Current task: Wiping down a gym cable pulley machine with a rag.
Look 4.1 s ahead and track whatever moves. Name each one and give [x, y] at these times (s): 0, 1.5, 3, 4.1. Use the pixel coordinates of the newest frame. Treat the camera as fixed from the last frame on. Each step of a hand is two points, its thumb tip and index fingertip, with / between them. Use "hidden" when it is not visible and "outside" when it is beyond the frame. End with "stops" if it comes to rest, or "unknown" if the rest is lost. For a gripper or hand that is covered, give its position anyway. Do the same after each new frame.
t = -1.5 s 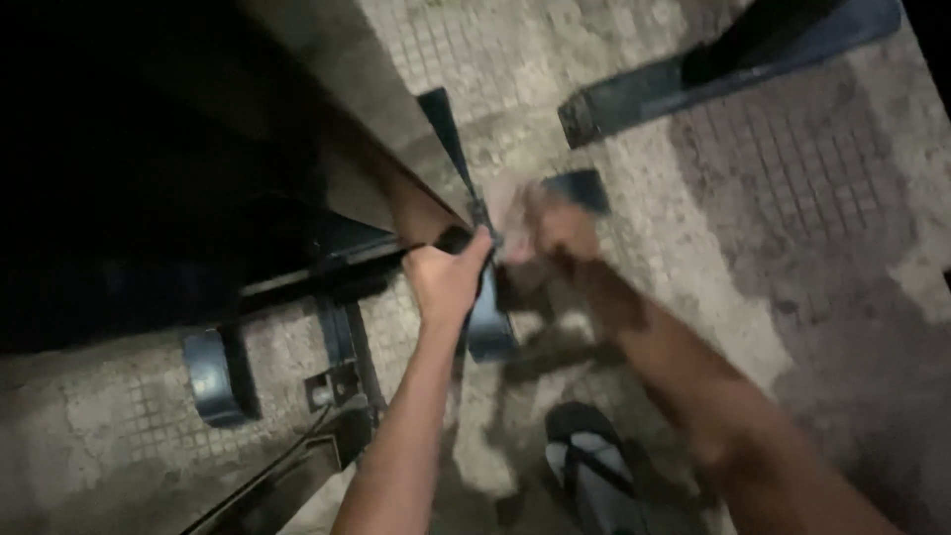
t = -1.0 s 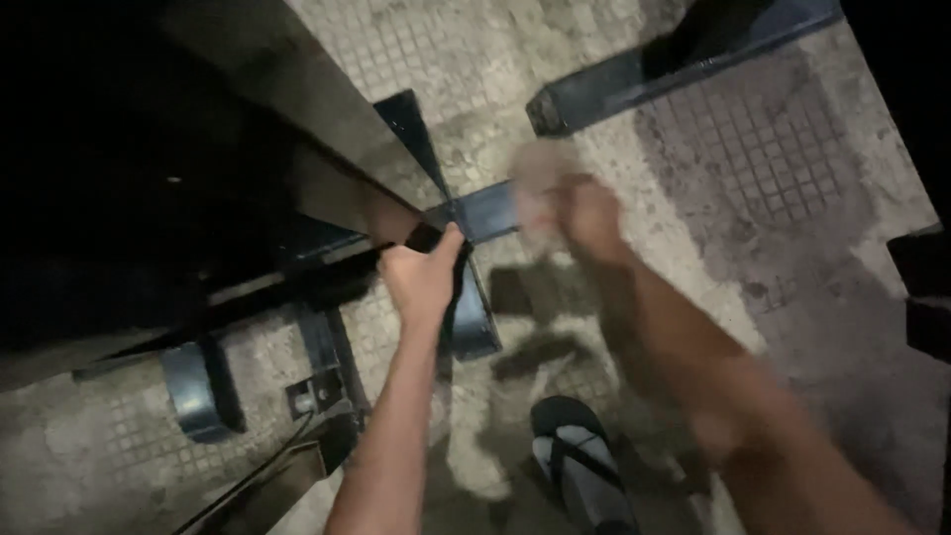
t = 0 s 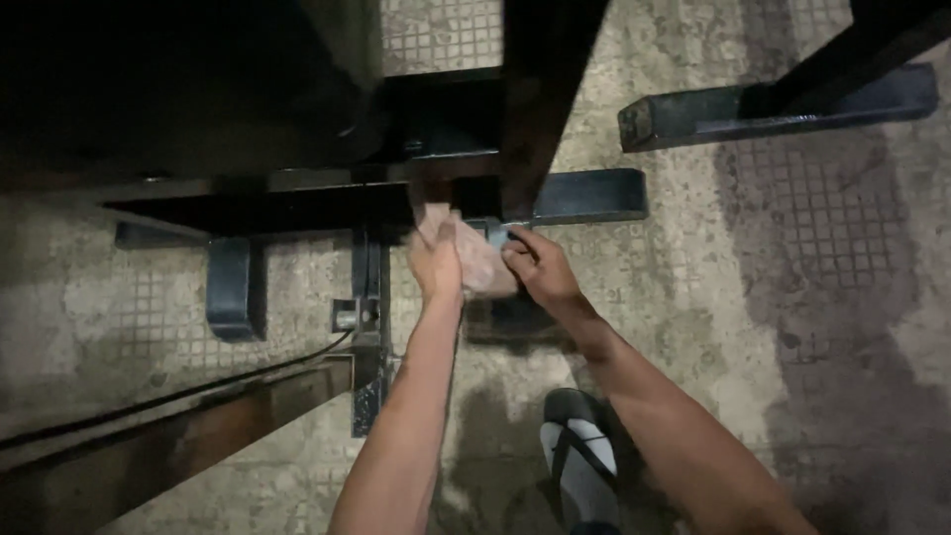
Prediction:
pinkish cleaning rag: [470, 256] [373, 205] [429, 359] [238, 379]
left hand: [455, 224]/[446, 220] [412, 237]/[394, 206] [437, 369]/[419, 338] [230, 378]/[232, 358]
right hand: [506, 251]/[505, 229] [548, 251]/[545, 232] [428, 323]/[414, 327] [407, 354]/[382, 365]

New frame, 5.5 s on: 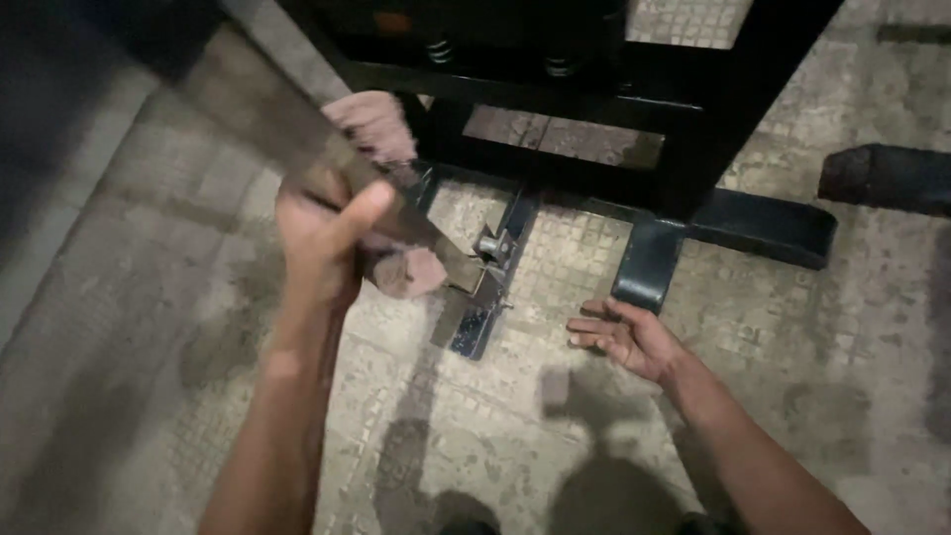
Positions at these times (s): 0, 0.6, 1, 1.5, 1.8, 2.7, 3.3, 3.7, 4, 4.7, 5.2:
pinkish cleaning rag: [379, 163] [441, 270] [437, 304] [422, 306] [459, 312] [436, 307] [453, 317] [477, 294] [500, 282] [506, 279] [509, 289]
left hand: [387, 195]/[368, 163] [445, 260]/[427, 224] [460, 306]/[450, 287] [414, 289]/[425, 282] [447, 298]/[449, 284] [446, 265]/[441, 246] [432, 300]/[434, 300] [463, 291]/[441, 272] [439, 256]/[389, 236] [478, 274]/[464, 268] [479, 291]/[474, 268]
right hand: [612, 299]/[584, 303] [540, 270]/[544, 259] [463, 280]/[470, 246] [506, 291]/[508, 266] [496, 300]/[495, 275] [502, 294]/[492, 284] [504, 295]/[498, 284] [507, 281]/[484, 287] [506, 276]/[494, 273] [500, 269]/[493, 263] [500, 273]/[495, 277]

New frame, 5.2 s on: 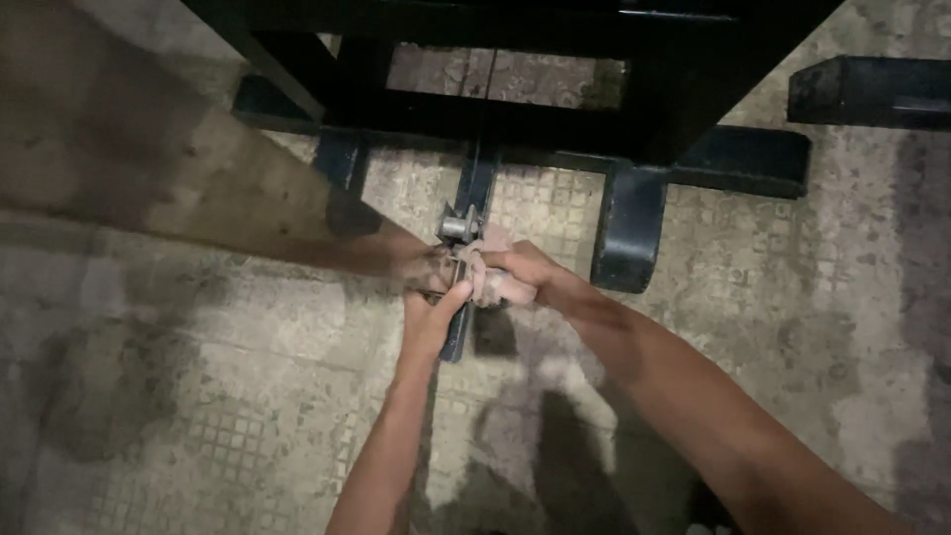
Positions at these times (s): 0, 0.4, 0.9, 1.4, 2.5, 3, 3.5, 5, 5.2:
pinkish cleaning rag: [493, 275] [491, 276] [489, 284] [483, 287] [379, 322] [421, 324] [435, 325] [460, 308] [468, 300]
left hand: [461, 286]/[451, 260] [465, 310]/[457, 261] [462, 306]/[452, 270] [464, 301]/[453, 300] [380, 270]/[355, 241] [400, 281]/[389, 269] [434, 292]/[424, 283] [457, 326]/[481, 307] [465, 302]/[492, 306]
right hand: [480, 259]/[476, 263] [475, 257]/[466, 264] [481, 270]/[489, 272] [476, 278]/[476, 286] [457, 259]/[443, 287] [459, 214]/[447, 231] [435, 255]/[428, 242] [417, 308]/[423, 297] [459, 303]/[463, 292]

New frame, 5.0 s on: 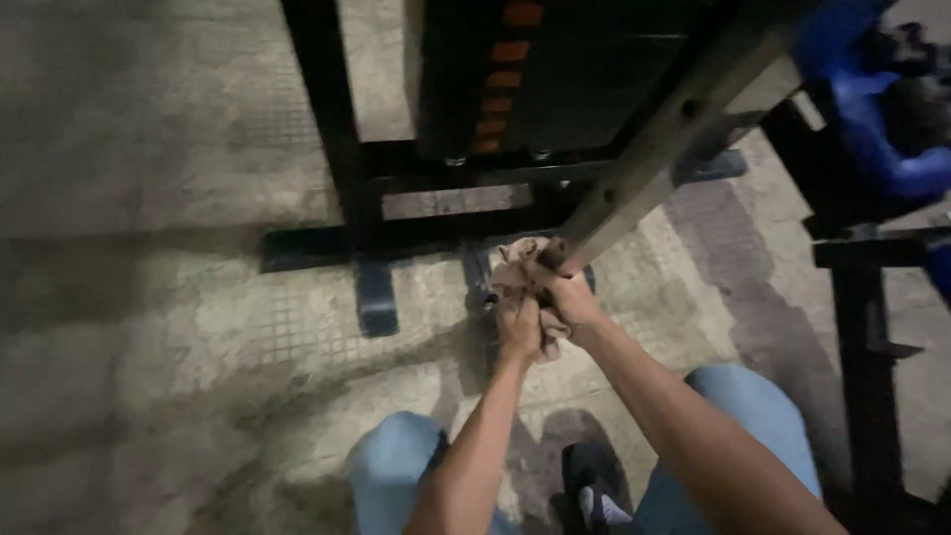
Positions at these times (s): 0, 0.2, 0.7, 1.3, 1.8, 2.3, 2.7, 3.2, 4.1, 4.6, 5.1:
pinkish cleaning rag: [523, 282] [528, 276] [550, 281] [571, 263] [552, 227] [552, 272] [556, 273] [571, 265] [426, 224] [399, 236] [373, 161]
left hand: [527, 293]/[536, 281] [531, 274]/[542, 280] [566, 254]/[546, 231] [600, 213]/[579, 198] [597, 167]/[558, 145] [564, 228]/[547, 215] [575, 227]/[540, 239] [569, 226]/[548, 215] [388, 193]/[409, 213] [395, 213]/[408, 230] [418, 200]/[415, 192]
right hand: [526, 264]/[525, 259] [537, 269]/[532, 265] [547, 268]/[529, 251] [583, 262]/[523, 247] [572, 256]/[511, 249] [585, 246]/[520, 244] [570, 251]/[522, 253] [585, 248]/[533, 248] [517, 281]/[554, 264] [517, 273]/[541, 269] [515, 263]/[541, 279]

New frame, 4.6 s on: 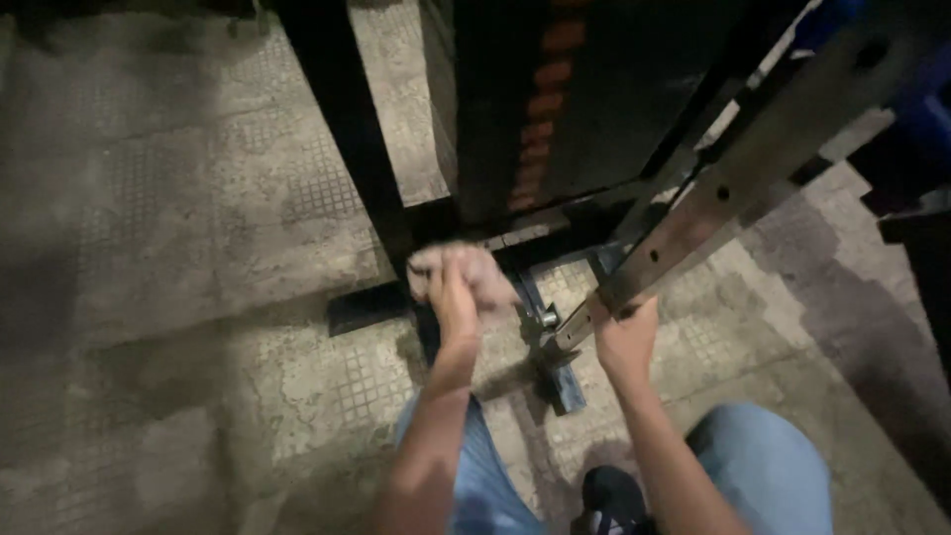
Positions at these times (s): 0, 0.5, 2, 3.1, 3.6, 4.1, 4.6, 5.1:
pinkish cleaning rag: [467, 275] [425, 206] [421, 222] [415, 184] [425, 191] [430, 231] [442, 241] [489, 243]
left hand: [460, 254]/[474, 267] [474, 235]/[467, 227] [452, 251]/[447, 244] [448, 243]/[442, 212] [459, 237]/[447, 223] [463, 250]/[450, 253] [463, 263]/[457, 258] [514, 266]/[507, 245]
right hand: [594, 294]/[616, 286] [591, 286]/[618, 297] [584, 291]/[606, 297] [581, 286]/[593, 297] [584, 289]/[595, 306] [576, 289]/[589, 306] [575, 293]/[591, 319] [566, 301]/[576, 305]

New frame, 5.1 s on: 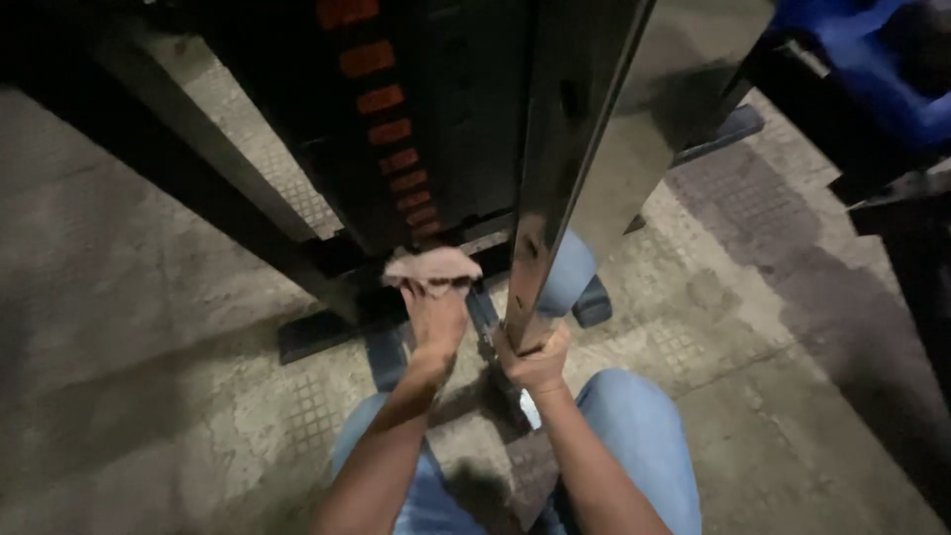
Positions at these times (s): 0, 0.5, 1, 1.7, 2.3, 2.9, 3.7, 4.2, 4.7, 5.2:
pinkish cleaning rag: [432, 267] [402, 267] [434, 262] [547, 220] [363, 259] [258, 205] [432, 169] [452, 209] [435, 160] [443, 134]
left hand: [460, 288]/[452, 268] [430, 279]/[421, 283] [459, 272]/[455, 262] [502, 245]/[500, 238] [389, 281]/[383, 259] [341, 218]/[322, 223] [460, 174]/[449, 138] [453, 215]/[442, 165] [443, 181]/[433, 129] [476, 164]/[457, 133]
right hand: [496, 328]/[506, 332] [494, 329]/[514, 304] [490, 337]/[505, 336] [489, 350]/[508, 348] [505, 321]/[522, 333] [521, 313]/[534, 322] [516, 305]/[533, 318] [497, 303]/[507, 301] [485, 311]/[500, 299] [488, 312]/[500, 307]

